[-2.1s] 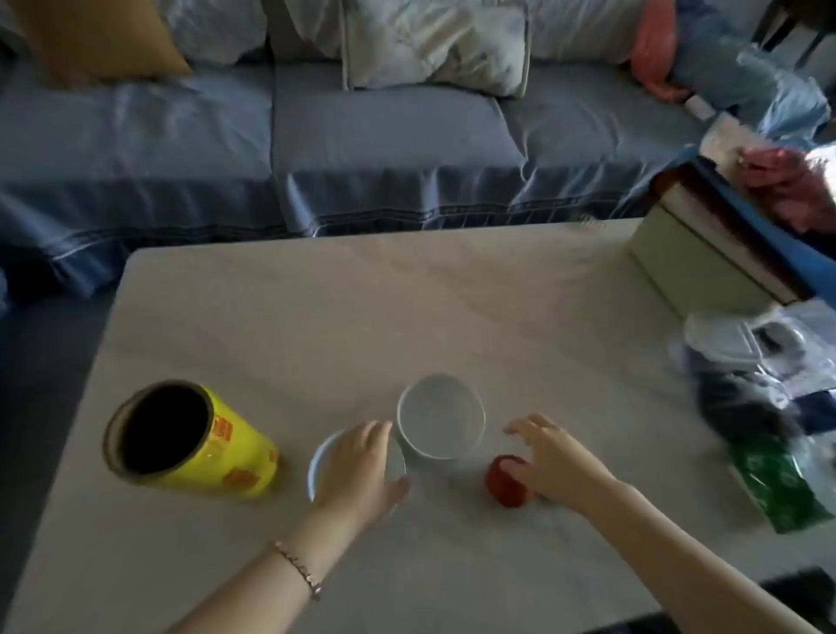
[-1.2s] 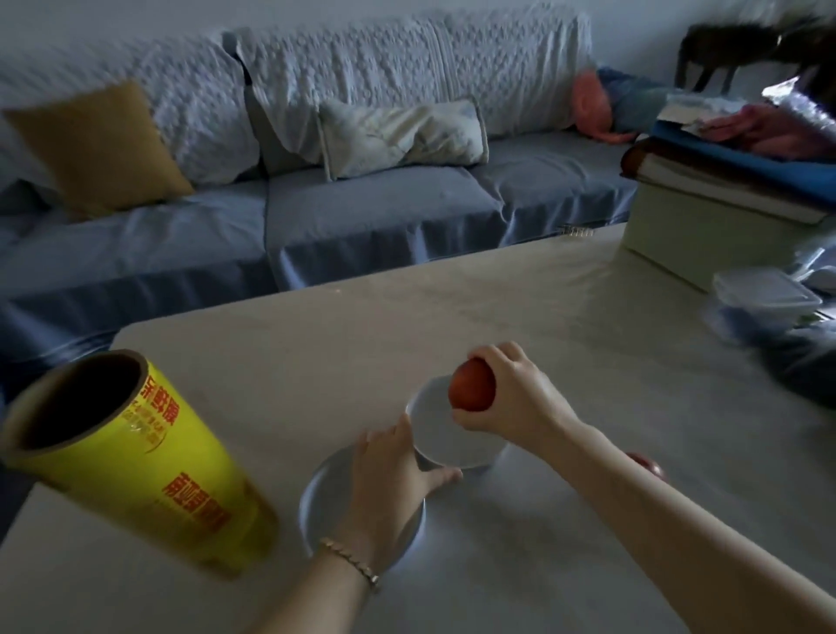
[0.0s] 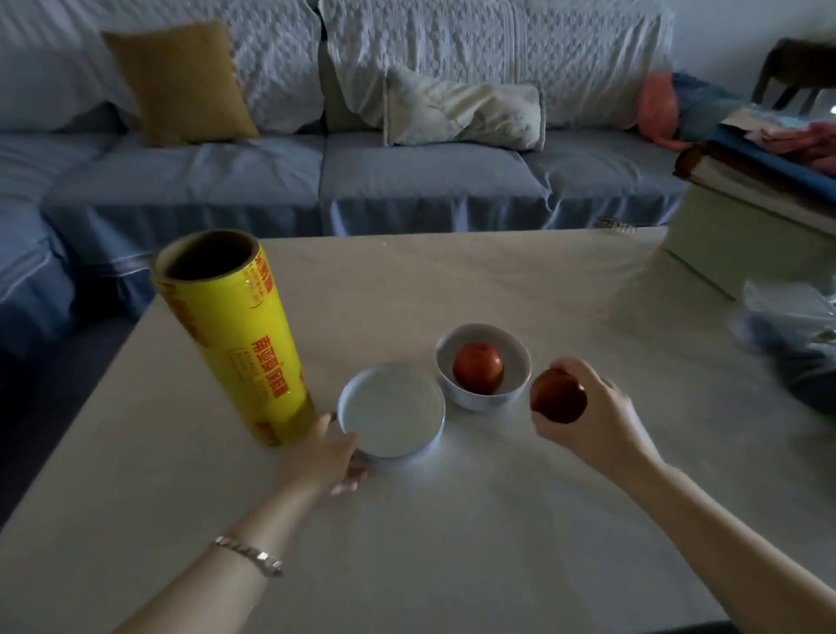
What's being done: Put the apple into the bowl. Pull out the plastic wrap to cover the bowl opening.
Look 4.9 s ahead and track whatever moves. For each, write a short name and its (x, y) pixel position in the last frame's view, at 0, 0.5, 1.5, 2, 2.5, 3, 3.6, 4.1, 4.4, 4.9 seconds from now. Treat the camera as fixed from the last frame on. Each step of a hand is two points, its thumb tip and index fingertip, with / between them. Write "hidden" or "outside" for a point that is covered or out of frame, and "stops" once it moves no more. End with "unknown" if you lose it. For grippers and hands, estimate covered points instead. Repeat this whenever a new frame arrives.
red apple: (558, 395) (379, 416) (333, 457) (333, 457) hidden hidden hidden hidden hidden hidden
yellow plastic wrap roll: (242, 340) (242, 340) (243, 339) (195, 354) (335, 426) (351, 443) (355, 451) (354, 457) (351, 461) (346, 462)
white bowl: (391, 413) (375, 399) (393, 459) stops
left hand: (356, 438)/(345, 422) (359, 419)/(366, 430) (278, 376)/(215, 313) (207, 326)/(188, 269) (372, 425)/(338, 337) (405, 441)/(352, 349) (410, 449)/(351, 358) (406, 452)/(350, 358) (406, 463)/(355, 365) (408, 472)/(355, 366)
right hand: (532, 415)/(544, 370) (374, 441)/(374, 390) (389, 428)/(378, 424) (311, 337)/(303, 300) (371, 337)/(401, 279) (393, 366)/(407, 338) (409, 360)/(422, 320) (409, 361)/(425, 323) (427, 344)/(428, 337) (429, 353)/(425, 357)

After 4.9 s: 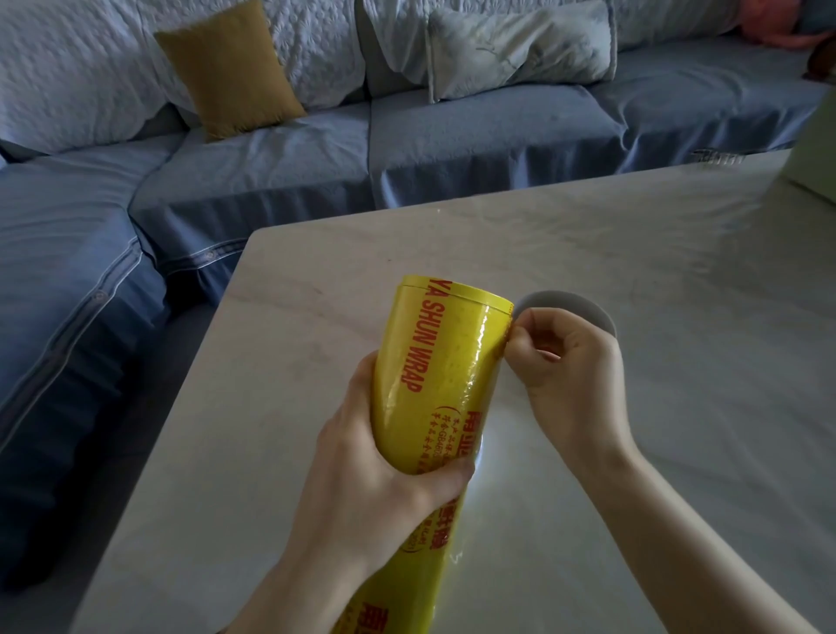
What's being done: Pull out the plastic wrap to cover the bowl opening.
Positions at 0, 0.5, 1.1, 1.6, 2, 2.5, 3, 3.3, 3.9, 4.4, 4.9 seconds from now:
yellow plastic wrap roll: (421, 457) (419, 460) (414, 469) (403, 459) (410, 461) (427, 441) (491, 445) (445, 442) (426, 442) (425, 434) (409, 409)
clear plastic wrap sheet: hidden hidden hidden hidden hidden hidden (540, 330) (528, 327) (502, 367) (506, 379) (470, 395)
left hand: (490, 471)/(423, 355) (482, 468)/(409, 358) (487, 470)/(419, 370) (471, 454)/(395, 336) (471, 459)/(392, 343) (504, 399)/(417, 305) (528, 437)/(459, 348) (476, 421)/(428, 341) (461, 423)/(420, 342) (461, 418)/(410, 325) (429, 383)/(398, 323)
right hand: (503, 333)/(500, 339) (496, 348)/(491, 354) (489, 362)/(497, 336) (517, 346)/(507, 365) (453, 397)/(462, 400) (480, 378)/(466, 404) (527, 357)/(516, 360) (529, 365)/(526, 382) (490, 403)/(480, 432) (462, 468)/(472, 480) (455, 476)/(449, 477)

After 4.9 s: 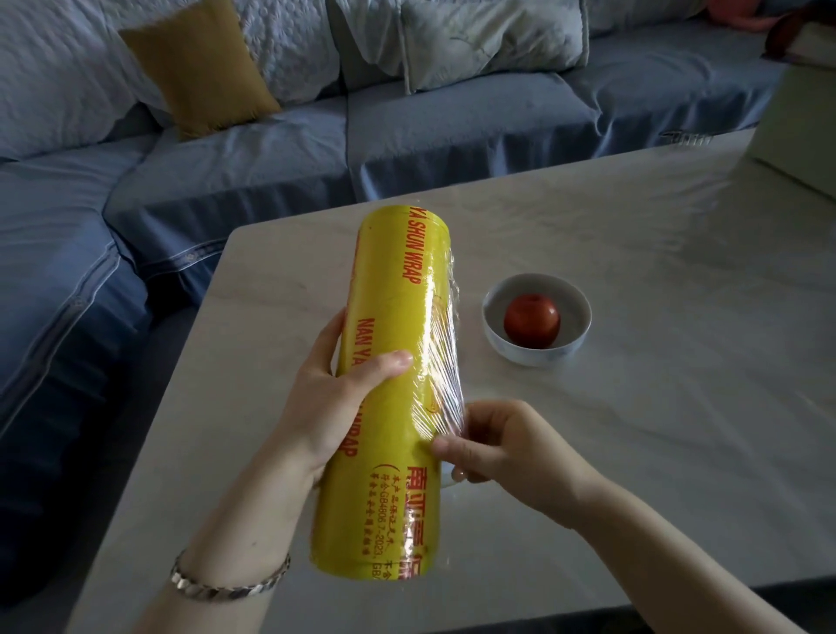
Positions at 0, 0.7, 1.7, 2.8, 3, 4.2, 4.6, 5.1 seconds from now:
yellow plastic wrap roll: (389, 390) (371, 370) (448, 362) (362, 397) (366, 405) (341, 413) (324, 421) (302, 441)
clear plastic wrap sheet: (447, 373) (441, 366) (516, 324) (438, 421) (436, 427) (422, 430) (416, 433) (415, 435)
left hand: (406, 363)/(376, 309) (408, 344)/(345, 288) (488, 390)/(435, 316) (411, 398)/(321, 314) (417, 404)/(325, 325) (392, 396)/(325, 371) (344, 382)/(307, 388) (338, 417)/(282, 372)
right hand: (433, 448)/(431, 452) (425, 443)/(459, 456) (504, 346)/(512, 364) (487, 375)/(493, 410) (489, 390)/(489, 420) (460, 400)/(450, 422) (461, 402)/(445, 412) (474, 400)/(473, 431)

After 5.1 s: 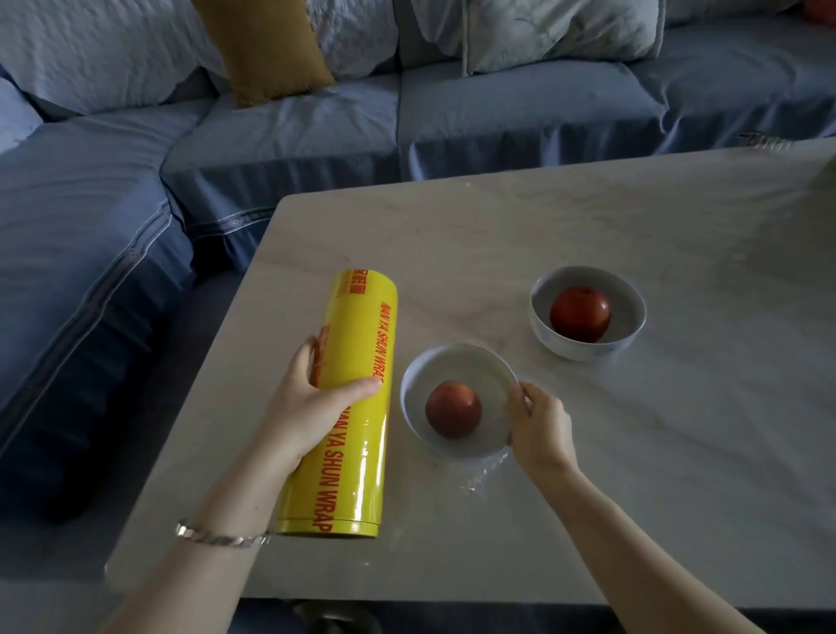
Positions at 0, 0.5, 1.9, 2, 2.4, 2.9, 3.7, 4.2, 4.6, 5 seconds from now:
yellow plastic wrap roll: (347, 403) (377, 434) (371, 441) stops
clear plastic wrap sheet: (452, 413) (493, 418) (473, 432) (475, 433) (473, 432) (470, 431) (467, 428) (479, 425) (478, 432) (475, 432)
left hand: (386, 383)/(331, 336) (416, 403)/(340, 362) (401, 391)/(335, 351) (400, 394)/(338, 355) (397, 394)/(336, 355) (395, 396)/(335, 355) (396, 396)/(336, 353) (394, 395)/(334, 355) (396, 394)/(334, 356) (385, 379)/(331, 355)
right hand: (515, 386)/(511, 416) (566, 386)/(562, 412) (406, 351)/(405, 342) (407, 355)/(409, 358) (413, 352)/(431, 355) (423, 330)/(401, 324) (438, 328)/(419, 324) (449, 324)/(424, 317) (395, 405)/(411, 381) (393, 394)/(414, 385)

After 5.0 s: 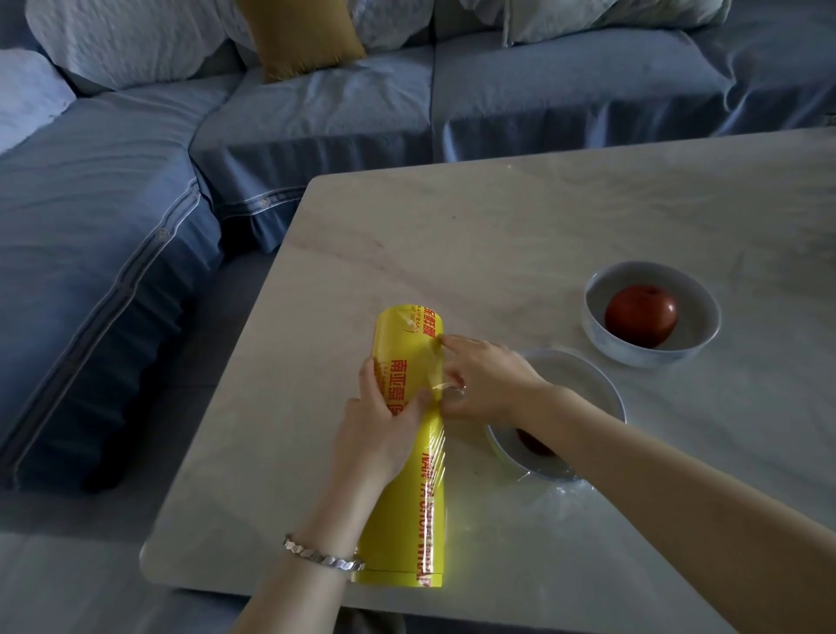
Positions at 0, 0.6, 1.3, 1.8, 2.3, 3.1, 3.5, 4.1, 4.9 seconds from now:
yellow plastic wrap roll: (405, 444) (408, 445) (403, 442) (403, 445) (402, 445) (399, 427) (406, 391) stops
clear plastic wrap sheet: (522, 442) (519, 433) (538, 425) (547, 427) (535, 436) (546, 422) (552, 418) (552, 420) (547, 423)
left hand: (425, 381)/(367, 350) (424, 384)/(370, 350) (422, 378)/(369, 352) (425, 380)/(369, 352) (427, 380)/(370, 350) (428, 393)/(372, 364) (434, 362)/(371, 341) (424, 361)/(371, 348) (417, 361)/(372, 352)
right hand: (434, 397)/(457, 387) (452, 341)/(450, 350) (418, 458)/(454, 441) (438, 412)/(468, 431) (470, 358)/(451, 373) (405, 488)/(444, 470) (436, 428)/(463, 431) (451, 402)/(464, 418) (507, 478)/(529, 492)

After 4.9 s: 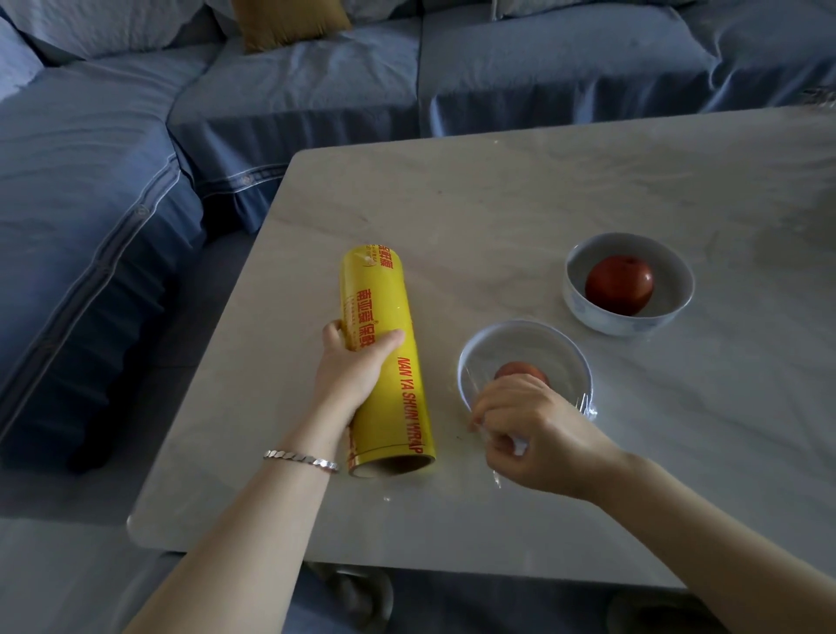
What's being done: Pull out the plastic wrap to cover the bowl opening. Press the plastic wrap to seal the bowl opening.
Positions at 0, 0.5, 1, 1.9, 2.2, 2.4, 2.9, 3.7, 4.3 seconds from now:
yellow plastic wrap roll: (384, 361) (384, 362) (381, 361) (357, 227) stops
white bowl: (525, 375) (525, 375) (526, 383) (528, 381) (546, 367) (565, 379) (575, 384) stops
clear plastic wrap sheet: (525, 384) (526, 391) (519, 397) (519, 397) (533, 375) (555, 385) (553, 385) (552, 383) (535, 399)
left hand: (401, 329)/(357, 322) (399, 328)/(355, 323) (399, 328)/(349, 316) (407, 266)/(313, 237) (445, 327)/(439, 332) (486, 338)/(471, 348) (474, 309)/(475, 311) (493, 326)/(468, 328) (480, 313)/(482, 327)
right hand: (486, 436)/(506, 447) (439, 474)/(435, 466) (579, 347)/(566, 353) (575, 357)/(557, 354) (587, 393)/(604, 370) (573, 432)/(594, 409) (550, 316)/(529, 311) (549, 325)/(553, 332) (568, 326)/(586, 348)

